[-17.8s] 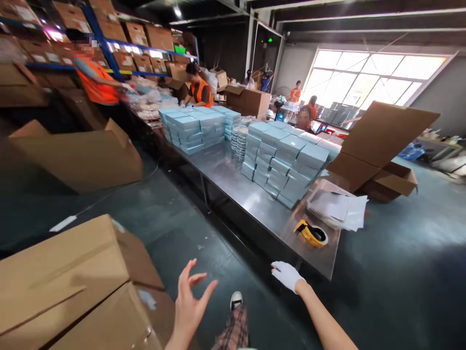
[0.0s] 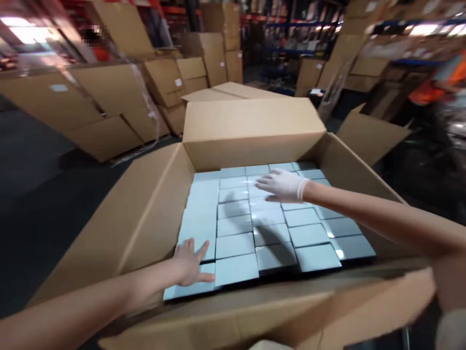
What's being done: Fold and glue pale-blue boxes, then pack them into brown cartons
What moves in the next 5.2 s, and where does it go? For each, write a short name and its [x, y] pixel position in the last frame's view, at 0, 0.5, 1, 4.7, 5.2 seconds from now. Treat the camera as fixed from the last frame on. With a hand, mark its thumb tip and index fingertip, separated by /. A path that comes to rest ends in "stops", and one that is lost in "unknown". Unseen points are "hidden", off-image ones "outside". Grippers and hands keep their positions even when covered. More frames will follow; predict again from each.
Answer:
stack of pale-blue boxes: [198, 226] [290, 230] hidden hidden hidden
right hand: [265, 198]/[255, 188] outside unknown

